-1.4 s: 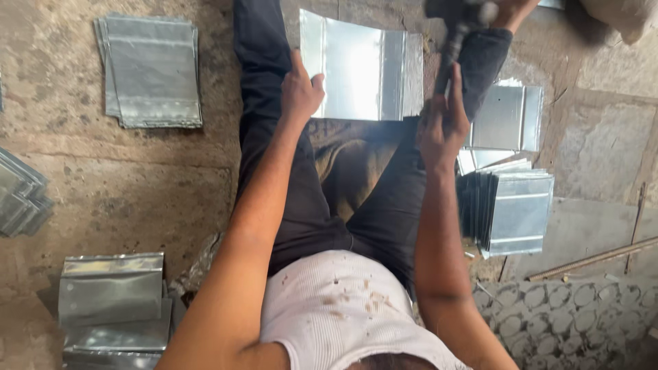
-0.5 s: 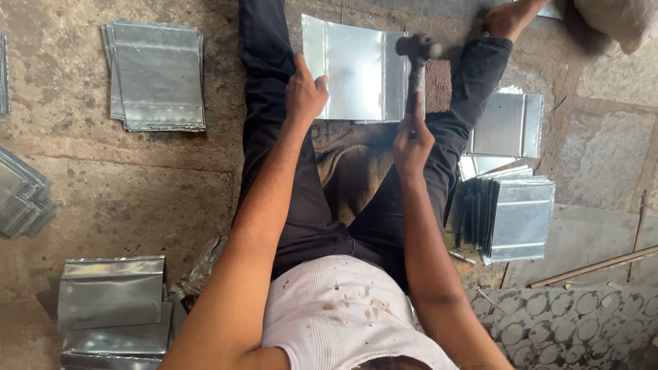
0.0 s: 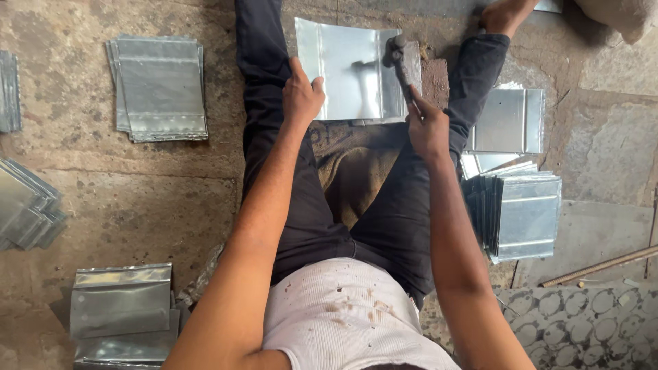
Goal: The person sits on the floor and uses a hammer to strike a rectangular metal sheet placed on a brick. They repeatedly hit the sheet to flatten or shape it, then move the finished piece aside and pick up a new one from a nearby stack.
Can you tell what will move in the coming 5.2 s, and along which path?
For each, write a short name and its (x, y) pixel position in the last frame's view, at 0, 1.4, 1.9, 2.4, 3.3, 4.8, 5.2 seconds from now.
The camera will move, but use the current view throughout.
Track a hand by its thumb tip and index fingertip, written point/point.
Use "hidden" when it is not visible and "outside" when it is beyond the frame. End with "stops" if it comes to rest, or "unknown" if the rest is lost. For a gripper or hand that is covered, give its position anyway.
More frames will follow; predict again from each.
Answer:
ball-peen hammer: (402, 74) (400, 119) (406, 116) (480, 117) (415, 125) (416, 128) (418, 140)
creased rectangular metal sheet: (350, 71) (346, 60) (343, 55) (343, 53) (337, 44) (354, 51) (351, 49)
left hand: (321, 77)/(300, 57) (316, 64)/(294, 43) (313, 63)/(288, 40) (310, 59)/(289, 41) (300, 68)/(275, 41) (331, 99)/(297, 81) (319, 86)/(294, 59)
right hand: (415, 106)/(418, 81) (406, 149)/(416, 126) (410, 150)/(423, 127) (451, 168)/(471, 146) (411, 146)/(414, 129) (403, 150)/(403, 142) (403, 162)/(404, 166)

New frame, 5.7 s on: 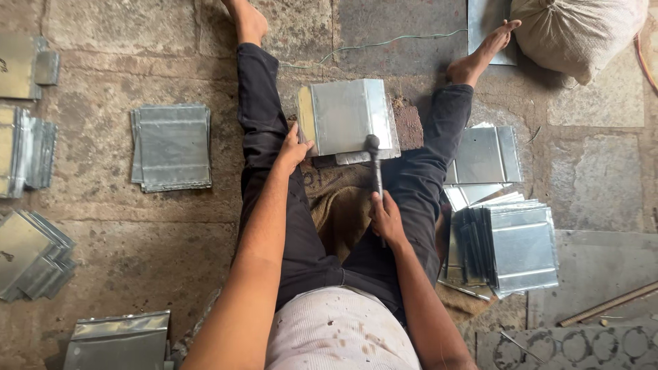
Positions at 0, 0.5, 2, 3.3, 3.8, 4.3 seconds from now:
ball-peen hammer: (376, 173) (372, 176) (378, 184) (579, 261) (423, 157) (477, 236)
left hand: (313, 142)/(298, 118) (312, 153)/(293, 131) (340, 127)/(294, 101) (323, 121)/(294, 130) stops
right hand: (375, 193)/(372, 202) (372, 193)/(370, 204) (380, 203)/(373, 210) (552, 271)/(526, 224) (410, 200)/(406, 213) (429, 232)/(421, 219)

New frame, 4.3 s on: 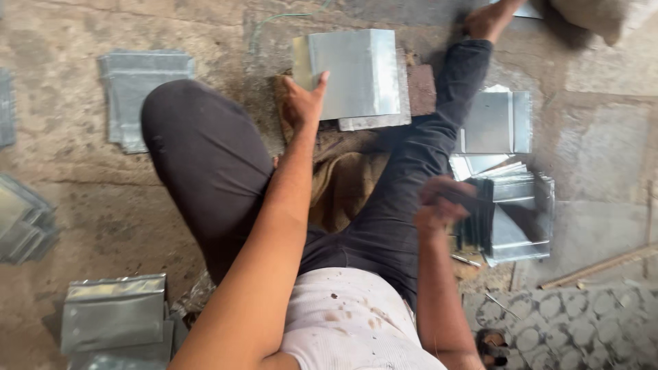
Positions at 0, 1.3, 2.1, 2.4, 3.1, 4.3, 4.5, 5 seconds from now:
ball-peen hammer: (493, 209) (593, 195) (614, 234) (409, 131) (497, 189) (547, 83) (606, 206) (515, 54)
creased rectangular metal sheet: (347, 74) (343, 82) (342, 85) (342, 84) (349, 89) (349, 97) (349, 101) (349, 106)
left hand: (324, 76)/(283, 80) (324, 84)/(293, 92) (320, 86)/(288, 95) (319, 85)/(292, 95) (327, 92)/(293, 97) (327, 95)/(288, 89) (327, 98)/(291, 94) (328, 102)/(289, 97)
right hand: (444, 204)/(433, 189) (540, 219)/(501, 187) (578, 239)/(551, 199) (413, 171)/(405, 173) (448, 187)/(452, 169) (516, 152)/(495, 142) (546, 206)/(529, 168) (483, 144)/(461, 150)

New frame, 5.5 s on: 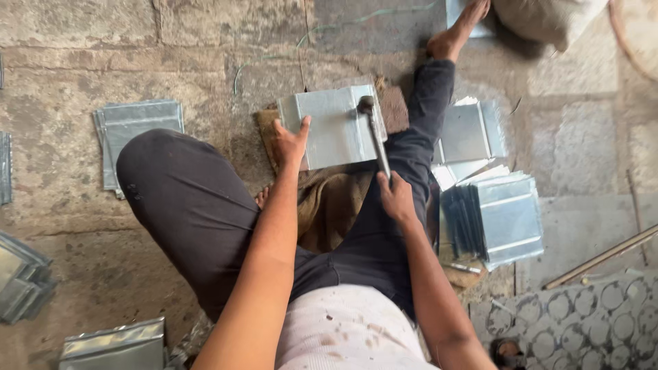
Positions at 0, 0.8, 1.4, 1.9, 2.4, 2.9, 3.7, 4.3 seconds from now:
ball-peen hammer: (375, 137) (369, 115) (557, 151) (429, 54) (393, 92) (396, 116) (387, 124) (388, 145)
creased rectangular metal sheet: (331, 127) (334, 113) (335, 120) (338, 115) (337, 115) (335, 110) (326, 102) (313, 96)
left hand: (310, 120)/(279, 122) (313, 108)/(277, 112) (313, 112)/(282, 117) (317, 109)/(284, 114) (314, 111)/(283, 117) (308, 107)/(286, 114) (298, 99)/(281, 107) (278, 97)/(259, 105)
right hand: (393, 169)/(390, 174) (383, 154)/(382, 152) (469, 153)/(507, 133) (420, 114)/(430, 91) (396, 144)/(403, 123) (393, 150)/(400, 130) (385, 161)/(391, 139) (396, 177)/(399, 164)

